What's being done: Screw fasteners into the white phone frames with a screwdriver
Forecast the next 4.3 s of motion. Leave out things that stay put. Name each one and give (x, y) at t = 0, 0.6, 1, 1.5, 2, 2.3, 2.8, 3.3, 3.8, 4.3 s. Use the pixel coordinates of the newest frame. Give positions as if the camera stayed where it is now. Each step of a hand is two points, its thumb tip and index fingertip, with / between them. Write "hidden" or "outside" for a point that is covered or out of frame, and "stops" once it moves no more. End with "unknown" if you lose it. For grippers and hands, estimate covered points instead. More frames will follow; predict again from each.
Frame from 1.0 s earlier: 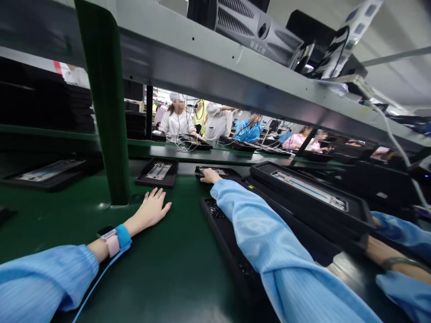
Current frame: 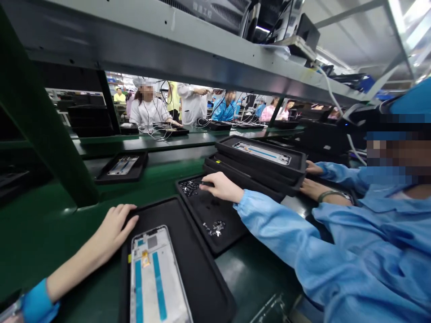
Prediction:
black tray with white phone frame: (158, 238) (175, 284) stops
slim black hand tool: (207, 184) (202, 189) (200, 183) (160, 211) (162, 210) (159, 218) (157, 230) (160, 232) (156, 237) (156, 228)
right hand: (202, 192)/(201, 194) (196, 194)/(196, 193) (193, 192)/(192, 192) (150, 230)/(151, 227) (150, 219)/(149, 220) (154, 222)/(149, 223) (158, 235)/(154, 235) (162, 238)/(157, 238) (160, 240)/(158, 239) (159, 235)/(157, 238)

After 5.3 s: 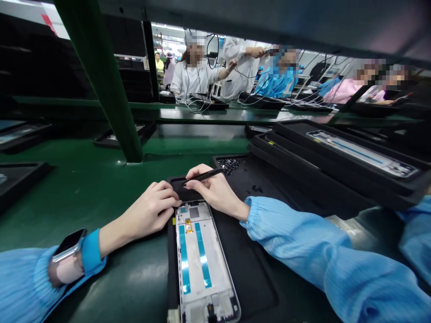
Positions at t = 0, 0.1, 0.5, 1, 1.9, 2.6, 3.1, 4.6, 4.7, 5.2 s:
black tray with white phone frame: (211, 250) (211, 250) (211, 250) (211, 250) (210, 237) (170, 128) stops
slim black hand tool: (204, 176) (197, 177) (196, 180) (197, 178) (211, 167) (208, 167) (249, 160) (225, 170) (223, 174) (217, 194)
left hand: (174, 203)/(181, 208) (174, 202)/(181, 208) (175, 202)/(183, 208) (174, 202)/(182, 206) (193, 293)/(184, 312) (170, 168)/(172, 157) (169, 168)/(171, 158) (187, 168)/(188, 169) (192, 171)/(193, 176) (208, 187)/(201, 199)
right hand: (188, 179)/(190, 183) (186, 185)/(189, 184) (185, 189)/(190, 190) (186, 187)/(190, 191) (198, 170)/(200, 174) (195, 171)/(197, 174) (242, 161)/(246, 168) (221, 177)/(218, 176) (219, 179)/(216, 179) (210, 191)/(206, 190)

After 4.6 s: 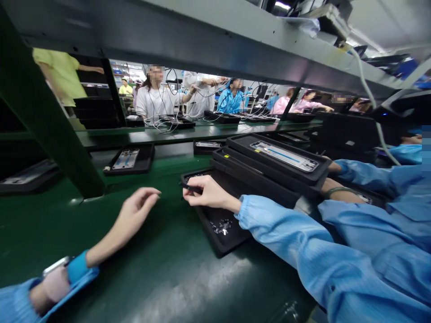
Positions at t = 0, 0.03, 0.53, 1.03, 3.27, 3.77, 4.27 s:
black tray with white phone frame: (209, 146) (209, 146) (209, 146) (209, 146) hidden hidden (180, 283)
slim black hand tool: (193, 188) (190, 192) (185, 216) (185, 202) (170, 189) (184, 189) (167, 205)
left hand: (153, 194)/(157, 194) (158, 196)/(162, 200) (174, 210)/(170, 224) (169, 211)/(173, 211) unknown
right hand: (189, 195)/(187, 196) (187, 198)/(184, 199) (178, 213)/(174, 213) (174, 209)/(173, 209) (166, 195)/(169, 190) (178, 194)/(177, 197) (160, 221)/(163, 224)

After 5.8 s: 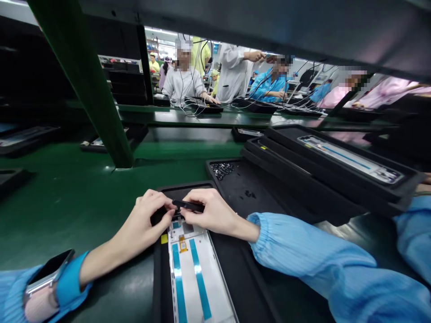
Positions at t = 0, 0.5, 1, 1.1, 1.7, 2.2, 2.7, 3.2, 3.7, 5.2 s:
slim black hand tool: (188, 205) (188, 207) (183, 214) (181, 217) (174, 227) (189, 195) (200, 191) (196, 190) (192, 197) (200, 176)
left hand: (173, 211)/(173, 216) (172, 213)/(175, 219) (169, 216)/(177, 217) (169, 218)/(177, 218) (173, 223)/(176, 225) (173, 224)/(176, 227) (175, 224)/(177, 229) (172, 212)/(170, 224) (173, 213)/(170, 224) unknown
right hand: (185, 214)/(183, 214) (188, 216)/(185, 218) (186, 220)/(184, 217) (186, 221)/(184, 218) (181, 225)/(181, 222) (188, 216)/(184, 217) (184, 199)/(184, 206) (179, 201)/(184, 199) (177, 210)/(182, 208) (186, 180)/(190, 183)

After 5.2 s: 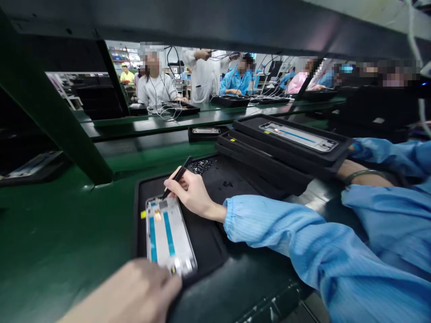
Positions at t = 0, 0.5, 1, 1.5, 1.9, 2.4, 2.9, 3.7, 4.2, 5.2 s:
black tray with white phone frame: hidden (148, 145) (125, 144) stops
black tray with white phone frame: (207, 133) (207, 133) (207, 133) (201, 136) (196, 139) (143, 219) (168, 236) (184, 251) stops
slim black hand tool: (177, 178) (171, 183) (172, 144) (174, 143) (175, 142) (188, 283) (217, 171) (210, 165) (209, 165) (175, 201)
right hand: (163, 184)/(169, 186) (159, 186)/(165, 187) (172, 155)/(177, 159) (183, 144)/(186, 141) (178, 146)/(180, 142) (189, 274)/(190, 255) (208, 183)/(208, 184) (206, 168)/(206, 170) (207, 166)/(207, 169) (165, 207)/(166, 209)

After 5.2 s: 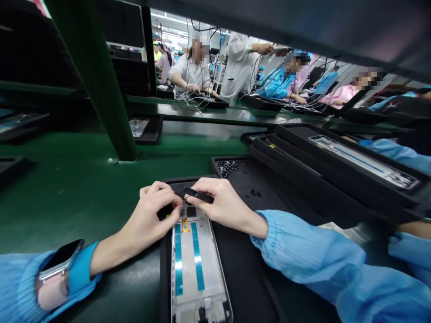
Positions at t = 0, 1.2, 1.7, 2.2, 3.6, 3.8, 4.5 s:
slim black hand tool: (199, 196) (196, 196) (188, 205) (184, 206) (186, 201) (187, 200) (187, 210)
right hand: (188, 199)/(188, 202) (191, 205)/(189, 207) (189, 209)/(188, 209) (185, 208)/(184, 209) (188, 206)/(184, 207) (189, 204)/(185, 206) (189, 209)/(187, 211)

